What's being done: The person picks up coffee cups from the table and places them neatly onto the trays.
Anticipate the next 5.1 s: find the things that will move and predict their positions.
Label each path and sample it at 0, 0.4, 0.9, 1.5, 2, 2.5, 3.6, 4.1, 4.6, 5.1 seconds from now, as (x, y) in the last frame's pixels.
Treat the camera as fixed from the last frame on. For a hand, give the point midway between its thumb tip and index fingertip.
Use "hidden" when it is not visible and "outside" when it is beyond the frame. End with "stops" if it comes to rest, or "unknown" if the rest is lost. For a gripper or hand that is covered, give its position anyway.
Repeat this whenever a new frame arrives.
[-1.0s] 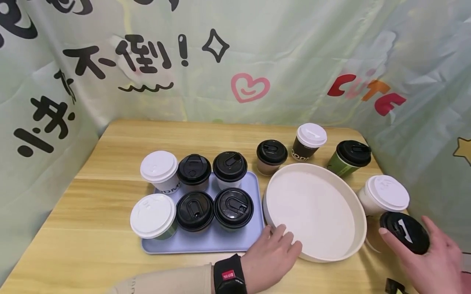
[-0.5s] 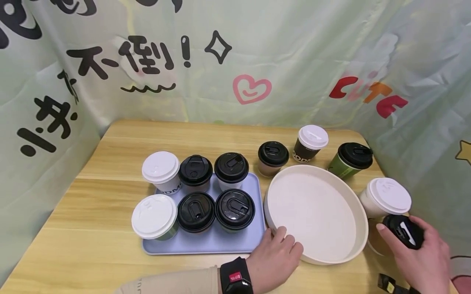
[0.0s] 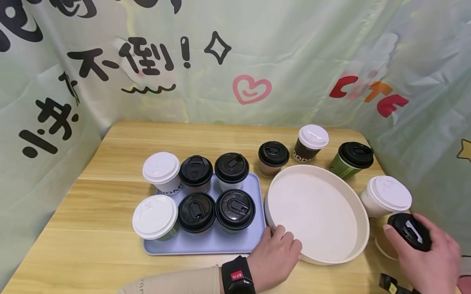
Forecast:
tan paper cup with black lid: (401, 234) (413, 230) (385, 199) (312, 176) (303, 170) (299, 171) (295, 176) stops
right hand: (412, 225) (424, 213) (390, 188) (313, 172) (302, 166) (301, 162) (298, 170) stops

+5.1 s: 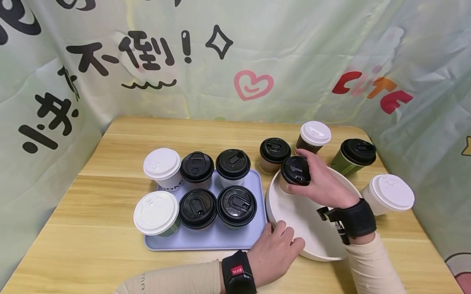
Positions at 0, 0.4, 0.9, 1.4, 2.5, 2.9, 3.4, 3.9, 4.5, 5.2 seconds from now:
brown paper cup with black lid: (274, 155) (274, 155) (274, 155) (274, 155) (270, 155) (268, 154) (270, 132) (299, 153) (320, 184) (320, 200)
right hand: (297, 167) (300, 166) (283, 145) (268, 139) (268, 151) (266, 149) (272, 129) (296, 151) (322, 187) (317, 198)

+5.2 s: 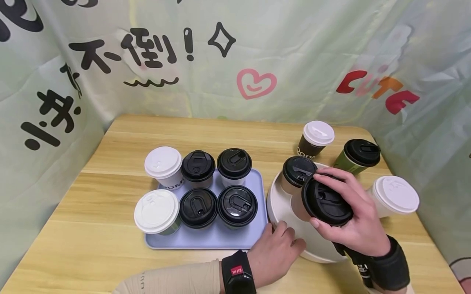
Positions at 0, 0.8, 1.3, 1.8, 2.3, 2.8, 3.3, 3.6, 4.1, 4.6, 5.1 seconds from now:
brown paper cup with black lid: (322, 202) (310, 202) (304, 205) (304, 206) (302, 207) (301, 207) (301, 208) (301, 209) (303, 210) (296, 193) (296, 193)
right hand: (318, 199) (305, 201) (302, 203) (300, 204) (301, 204) (300, 210) (299, 213) (299, 212) (301, 214) (378, 183) (412, 181)

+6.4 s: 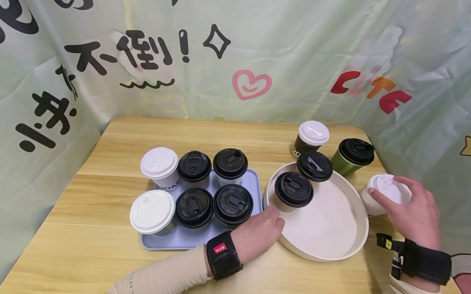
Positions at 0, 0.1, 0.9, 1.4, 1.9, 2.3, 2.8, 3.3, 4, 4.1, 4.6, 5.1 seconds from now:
white paper cup with white lid: (384, 194) (384, 194) (370, 192) (354, 193) (348, 193) (345, 193) stops
right hand: (394, 186) (394, 186) (386, 189) (361, 192) (353, 192) (349, 192) (348, 191) (348, 189) (372, 182) (381, 180) (386, 162) (363, 153)

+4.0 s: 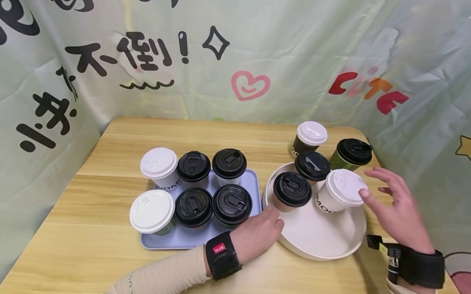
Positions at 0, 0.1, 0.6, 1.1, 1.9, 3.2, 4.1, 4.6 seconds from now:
green paper cup with black lid: (350, 155) (350, 155) (350, 155) (349, 154) (359, 156) (396, 164) (353, 201) (344, 204)
right hand: (369, 182) (378, 180) (383, 162) (360, 153) (370, 154) (417, 167) (373, 210) (357, 209)

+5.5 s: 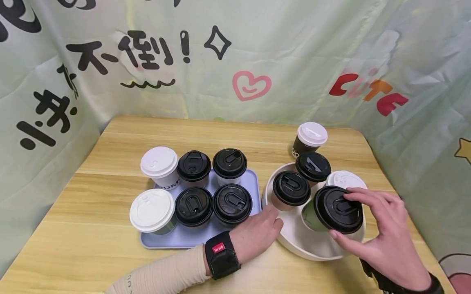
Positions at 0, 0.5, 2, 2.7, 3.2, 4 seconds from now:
green paper cup with black lid: (333, 210) (327, 211) (320, 212) stops
right hand: (344, 218) (338, 219) (330, 222) (331, 220) (349, 212) (330, 124)

